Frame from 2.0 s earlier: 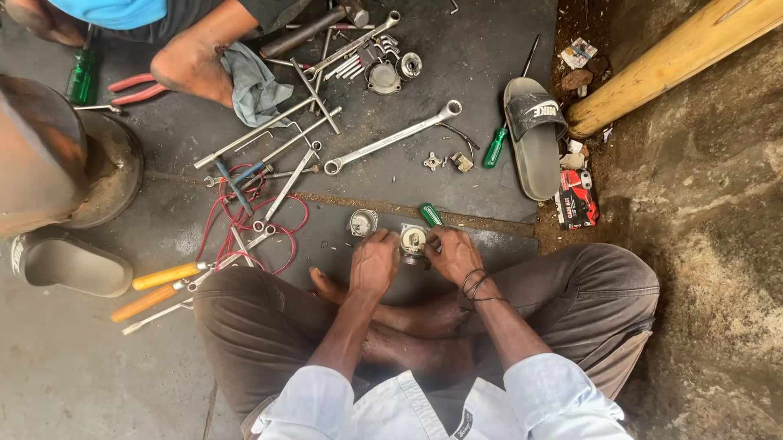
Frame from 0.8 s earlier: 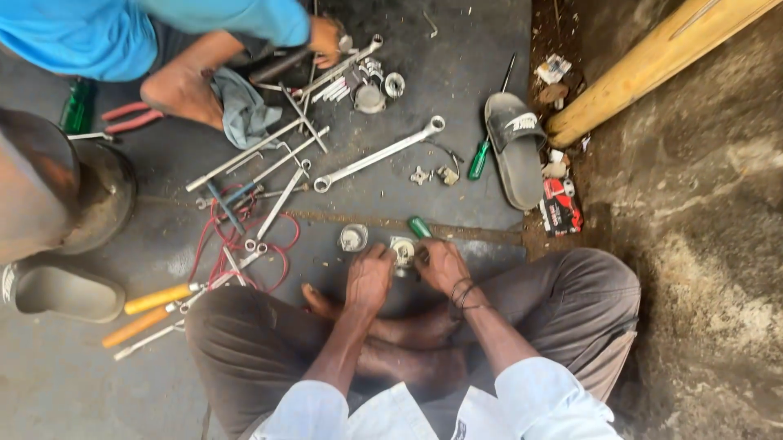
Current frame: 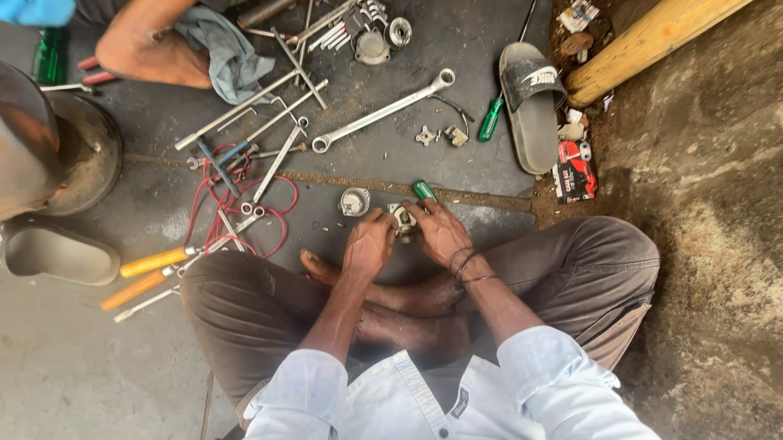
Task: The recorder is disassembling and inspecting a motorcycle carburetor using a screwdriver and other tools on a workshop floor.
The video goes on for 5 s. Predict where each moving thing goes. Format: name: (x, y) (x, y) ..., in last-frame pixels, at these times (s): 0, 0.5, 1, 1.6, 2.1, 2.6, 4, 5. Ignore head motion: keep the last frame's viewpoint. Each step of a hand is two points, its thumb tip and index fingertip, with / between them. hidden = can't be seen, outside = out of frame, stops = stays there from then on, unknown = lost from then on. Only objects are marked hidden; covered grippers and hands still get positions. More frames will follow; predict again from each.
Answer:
cream plastic carburetor float: (403, 216) (402, 217) (402, 216) (403, 217) (402, 217) (407, 217) (355, 205) (355, 205)
left hand: (391, 232)/(393, 226) (391, 233)/(392, 226) (391, 227)/(387, 225) (379, 229)/(381, 230) (358, 217)/(358, 211) (394, 229)/(387, 212) (395, 235)/(390, 205) (396, 214)/(392, 215)
right hand: (419, 234)/(404, 201) (421, 232)/(402, 203) (419, 233)/(401, 202) (420, 234)/(401, 204) (416, 235)/(402, 203) (415, 233)/(410, 204) (408, 243)/(410, 199) (404, 243)/(408, 203)

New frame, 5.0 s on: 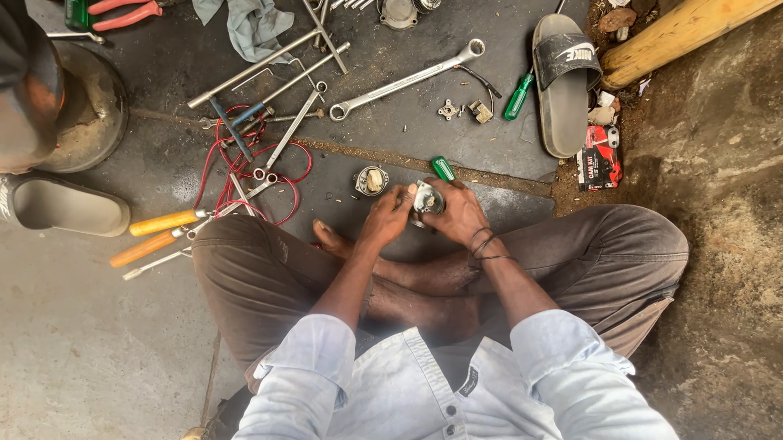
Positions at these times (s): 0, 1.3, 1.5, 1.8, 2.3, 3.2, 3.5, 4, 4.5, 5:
metal carburetor body: (425, 202) (354, 167) (337, 161) (344, 165) (418, 216) (412, 209) (423, 203) (428, 207) (428, 199) (424, 207)
large green-handled screwdriver: (443, 170) (443, 170) (443, 170) (443, 170) (443, 170) (457, 189) (459, 181) (458, 180) (453, 181) (465, 171)
left hand: (415, 188)/(409, 189) (336, 157)/(338, 154) (310, 155)/(316, 154) (317, 155)/(323, 153) (406, 195)/(417, 193) (397, 189)/(421, 178) (404, 178)/(424, 183) (415, 186)/(421, 202) (428, 197)/(406, 184) (423, 200)/(407, 190)
right hand: (421, 218)/(428, 178) (435, 186)/(426, 204) (430, 165)/(406, 171) (442, 165)/(425, 167) (450, 195)/(454, 178) (434, 207)/(439, 195) (441, 188)/(442, 187) (440, 189)/(451, 189) (442, 191)/(455, 190) (451, 176)/(457, 184)

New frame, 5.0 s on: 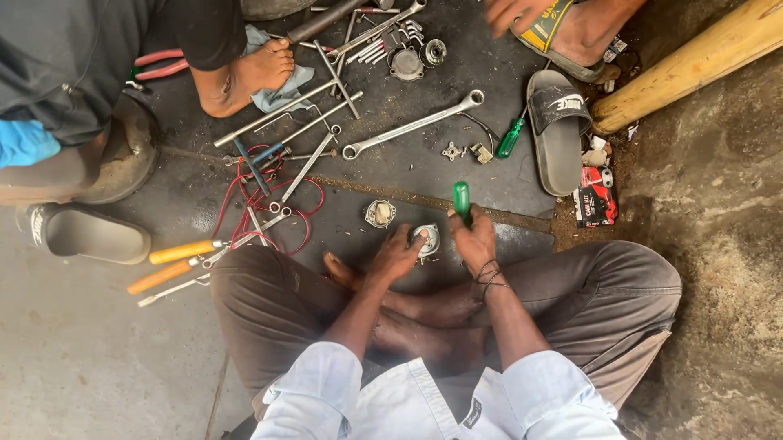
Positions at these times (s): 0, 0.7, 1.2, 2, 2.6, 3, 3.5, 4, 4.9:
metal carburetor body: (425, 241) (420, 247) (411, 230) (374, 216) (377, 219) (374, 217) (375, 215) (377, 215) (379, 221)
large green-handled screwdriver: (462, 208) (472, 199) (472, 198) (436, 273) (434, 274) (431, 273) (432, 274) (432, 275) (427, 287)
left hand: (424, 234)/(409, 224) (438, 249)/(411, 229) (409, 221)/(410, 221) (354, 200)/(366, 200) (364, 203)/(367, 203) (362, 203)/(366, 202) (363, 205)/(368, 205) (364, 204)/(368, 205) (387, 210)/(382, 213)
right hand: (450, 212)/(455, 220) (461, 200)/(462, 187) (474, 202)/(467, 196) (448, 292)/(438, 264) (445, 290)/(436, 264) (445, 287)/(434, 262) (449, 284)/(433, 266) (449, 286)/(432, 267) (433, 299)/(422, 277)

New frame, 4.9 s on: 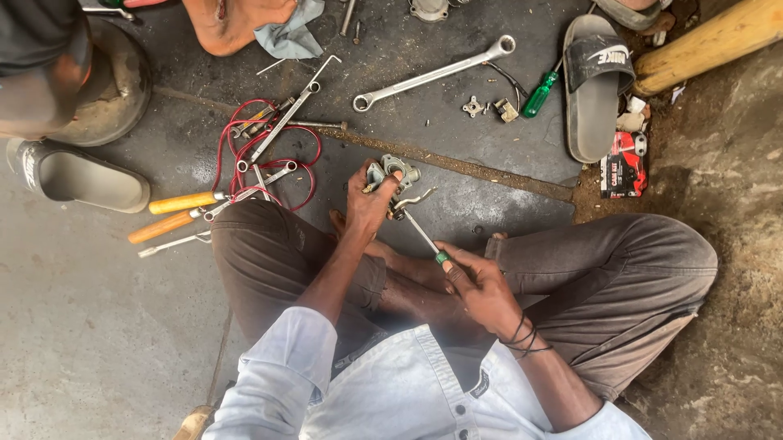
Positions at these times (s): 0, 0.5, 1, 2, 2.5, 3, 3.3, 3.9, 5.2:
metal carburetor body: (391, 185) (386, 187) (386, 189) (383, 188) (385, 190) (393, 198) (393, 193) (401, 195) (402, 198)
large green-handled screwdriver: (440, 257) (443, 248) (444, 233) (446, 226) (448, 231) (445, 230) (452, 214) (473, 213) (479, 207)
left hand: (400, 173)/(395, 176) (394, 170)/(389, 173) (377, 165)/(377, 175) (384, 165)/(384, 173) (388, 168)/(382, 173) (400, 180)/(398, 185) (399, 184)/(392, 180) (410, 185)/(378, 177) (406, 182)/(382, 181)
right hand: (445, 269)/(434, 246) (438, 258)/(441, 226) (449, 250)/(449, 227) (461, 246)/(459, 222) (460, 246)/(460, 215) (450, 234)/(452, 226) (454, 222)/(459, 216) (469, 214)/(471, 211) (456, 210)/(458, 206)

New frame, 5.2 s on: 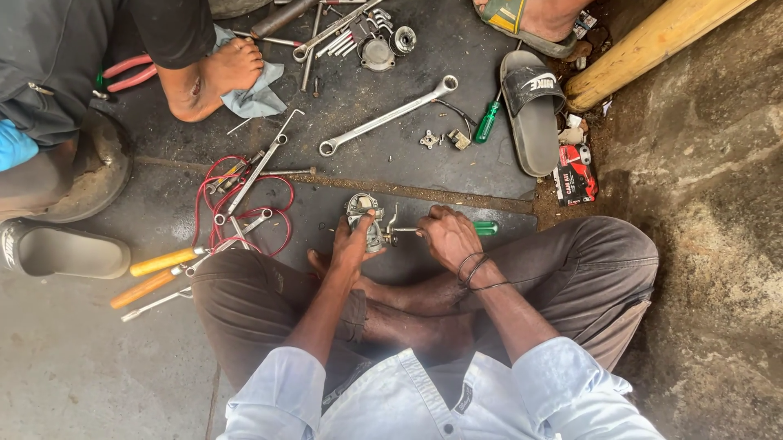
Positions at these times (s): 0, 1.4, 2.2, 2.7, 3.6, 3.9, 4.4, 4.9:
metal carburetor body: (369, 229) (378, 230) stops
large green-handled screwdriver: (440, 229) (456, 233) (457, 230) hidden hidden hidden hidden hidden
left hand: (371, 212)/(349, 214) (380, 214)/(357, 211) (380, 215)/(361, 210) (381, 217)/(378, 210) (378, 213)/(377, 206) (380, 216)/(371, 207) (368, 212)/(370, 207) (371, 212)/(377, 211)
right hand: (420, 234)/(422, 229) (427, 234)/(422, 226) (426, 233)/(416, 222) (405, 231)/(412, 229) (406, 238)/(407, 226) (407, 237)/(410, 231) (423, 228)/(421, 212) (412, 235)/(408, 209)

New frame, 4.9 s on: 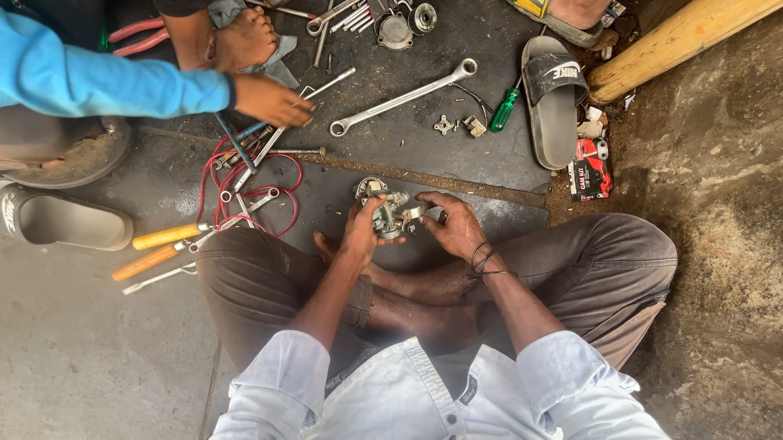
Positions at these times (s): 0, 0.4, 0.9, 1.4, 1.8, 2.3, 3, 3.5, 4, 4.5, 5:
metal carburetor body: (390, 214) (386, 214) (387, 215) (391, 215) (393, 212) (390, 210) (388, 209) (385, 208) (386, 208) (379, 206) (383, 198)
left hand: (380, 196)/(385, 195) (381, 189)/(385, 197) (376, 189)/(386, 194) (385, 196)/(373, 190) (393, 196)/(367, 184) (403, 199)/(380, 186) (398, 191)/(385, 192) (395, 186)/(376, 194) (386, 182)/(371, 191) (369, 181)/(373, 185) (378, 193)/(370, 181)
right hand: (420, 221)/(417, 194) (418, 219)/(413, 196) (414, 224)/(408, 205) (412, 226)/(407, 218) (416, 227)/(409, 219) (411, 230)/(409, 224) (417, 214)/(419, 206) (407, 231)/(413, 222) (409, 229)/(410, 214) (409, 226)/(411, 205) (408, 219)/(414, 208)

